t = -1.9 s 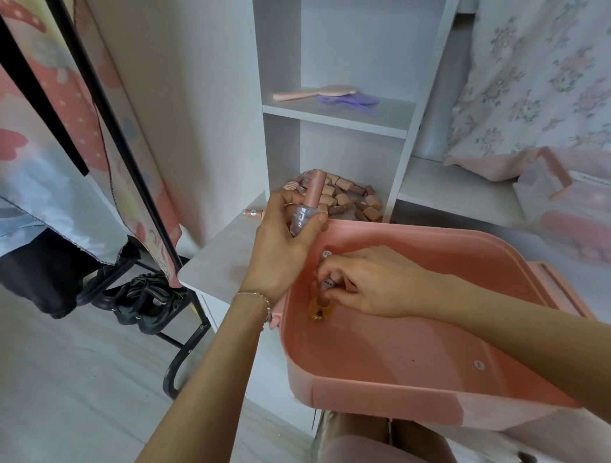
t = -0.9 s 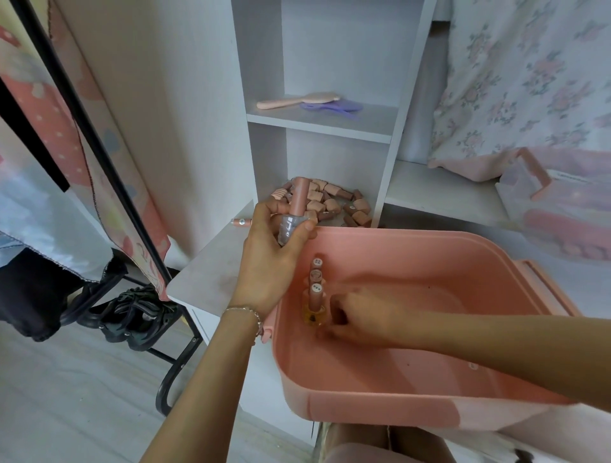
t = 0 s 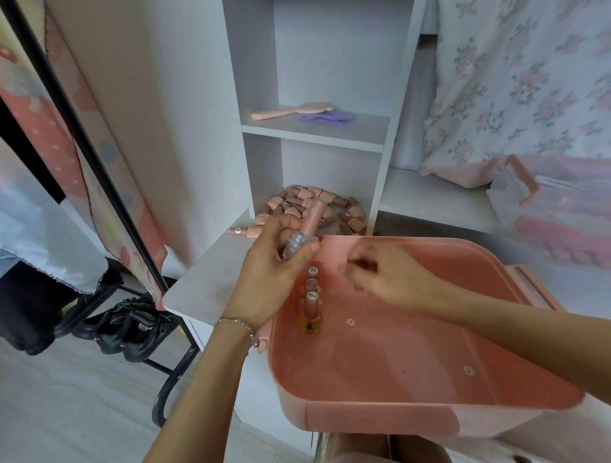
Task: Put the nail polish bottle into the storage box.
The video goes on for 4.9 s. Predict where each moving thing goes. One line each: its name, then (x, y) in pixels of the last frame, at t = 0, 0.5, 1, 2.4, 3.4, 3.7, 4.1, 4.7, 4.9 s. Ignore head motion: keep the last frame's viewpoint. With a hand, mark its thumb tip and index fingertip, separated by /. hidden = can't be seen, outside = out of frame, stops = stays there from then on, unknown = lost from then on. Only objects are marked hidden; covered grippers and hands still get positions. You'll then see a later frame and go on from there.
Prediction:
clear nail polish bottle: (305, 233) (320, 245) (353, 308) (316, 319) (313, 316) stops
left hand: (318, 241)/(309, 227) (327, 254)/(328, 230) (269, 241)/(276, 234) (282, 256)/(292, 242) (283, 255)/(291, 242) (281, 256)/(292, 243) (281, 254)/(292, 244) (244, 233)/(227, 212) (249, 226)/(228, 210)
right hand: (337, 266)/(350, 276) (331, 231)/(336, 230) (358, 291)/(361, 289) (321, 332)/(328, 331) (308, 327)/(332, 331) (310, 336)/(337, 333) (335, 259)/(348, 271) (310, 212)/(300, 202) (304, 217)/(297, 207)

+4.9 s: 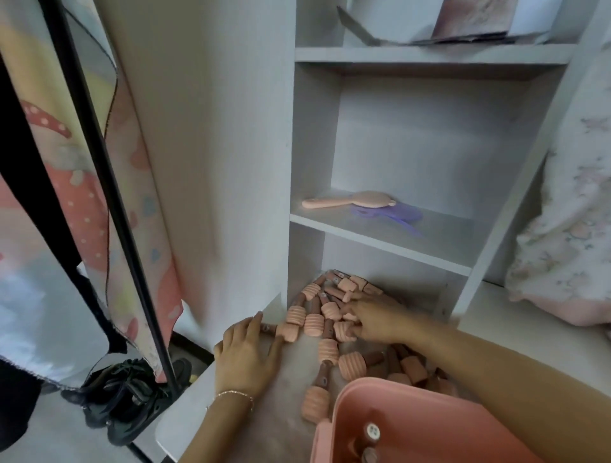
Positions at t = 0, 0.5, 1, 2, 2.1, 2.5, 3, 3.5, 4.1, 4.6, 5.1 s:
ribbed pink nail polish bottle: (349, 316) (346, 322) (371, 283) outside outside outside outside outside outside outside outside
ribbed pink nail polish bottle: (282, 331) (282, 337) (266, 340) outside outside outside outside outside outside stops
left hand: (278, 330)/(257, 304) (268, 336)/(262, 330) (274, 329)/(266, 342) outside outside/(312, 462) outside/(298, 451) outside/(301, 448) outside outside stops
right hand: (345, 325)/(337, 307) (345, 328)/(333, 302) (362, 283)/(364, 279) outside outside outside outside outside outside outside outside

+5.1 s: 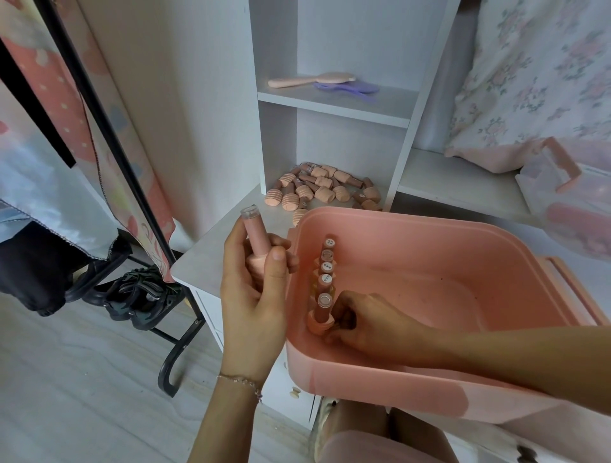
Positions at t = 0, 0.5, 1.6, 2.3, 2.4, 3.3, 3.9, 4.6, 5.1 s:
ribbed pink nail polish bottle: (259, 243) (257, 243) (258, 243) (257, 243) (257, 243) (288, 243) (347, 307) (317, 329) (316, 328)
left hand: (280, 246)/(268, 212) (279, 246)/(268, 213) (279, 245)/(268, 214) (279, 245)/(268, 214) (279, 245)/(268, 212) (307, 254)/(301, 231) (294, 278)/(291, 244) (285, 278)/(286, 241) (285, 279)/(285, 243)
right hand: (322, 334)/(332, 319) (327, 273)/(315, 262) (331, 292)/(318, 280) (326, 300)/(317, 292) (326, 300)/(319, 293) (310, 214)/(297, 196) (354, 292)/(343, 286) (316, 317)/(311, 311) (318, 318)/(310, 308)

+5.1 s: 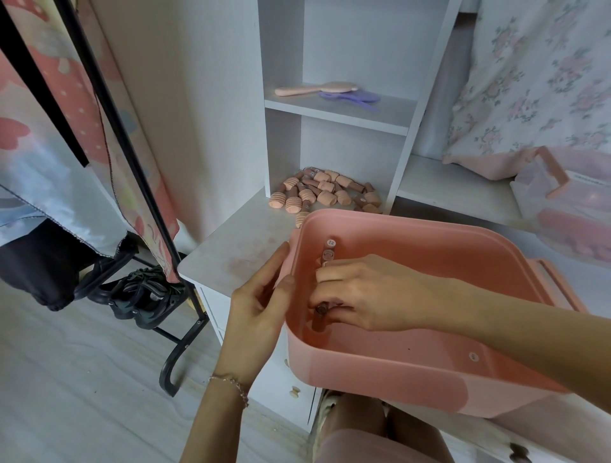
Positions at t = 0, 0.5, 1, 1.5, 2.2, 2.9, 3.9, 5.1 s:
ribbed pink nail polish bottle: hidden hidden hidden hidden (342, 193) (322, 184) (363, 260) (349, 262)
ribbed pink nail polish bottle: (278, 199) (278, 199) (278, 199) (278, 199) (278, 199) (279, 199) (346, 168) (353, 183)
left hand: (288, 276)/(289, 241) (287, 275)/(289, 241) (288, 275)/(289, 239) (291, 275)/(292, 241) (284, 198)/(282, 196) (276, 194)/(273, 203) (352, 178)/(351, 173) (358, 196)/(357, 187)
right hand: (319, 313)/(311, 304) (319, 311)/(311, 305) (325, 313)/(320, 308) (326, 305)/(310, 289) (344, 188)/(335, 183) (329, 196)/(318, 198) (356, 264)/(370, 262) (348, 267)/(355, 272)

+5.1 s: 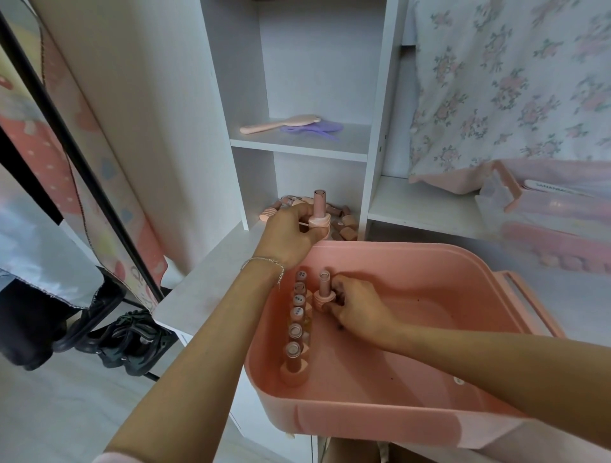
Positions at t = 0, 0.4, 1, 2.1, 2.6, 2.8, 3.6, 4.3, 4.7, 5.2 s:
ribbed pink nail polish bottle: (319, 213) (320, 214) (335, 219) (343, 310) (339, 318) (335, 318) (327, 313) (323, 305) (324, 305) (320, 302)
left hand: (325, 225)/(324, 216) (325, 227)/(323, 218) (339, 234)/(345, 213) (328, 237)/(324, 247) (330, 236)/(327, 246) stops
right hand: (325, 296)/(331, 301) (319, 300)/(331, 306) (350, 200)/(354, 183) (338, 303)/(344, 292) (338, 323)/(346, 318) (333, 323)/(341, 320) (338, 318)/(341, 314) (330, 312)/(337, 308) (333, 315)/(337, 307) (320, 318)/(342, 319)

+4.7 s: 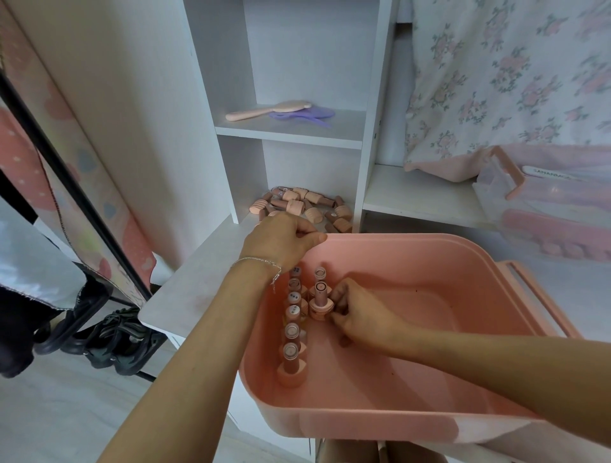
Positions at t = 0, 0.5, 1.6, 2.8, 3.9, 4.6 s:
left hand: (324, 230)/(323, 237) (325, 230)/(324, 237) (327, 231)/(325, 237) (322, 230)/(324, 234) (324, 228)/(326, 230) (258, 223)/(248, 220)
right hand: (329, 310)/(333, 303) (317, 315)/(340, 316) (295, 352)/(281, 343) (294, 358)/(277, 342) (315, 255)/(294, 249) (303, 224)/(293, 216)

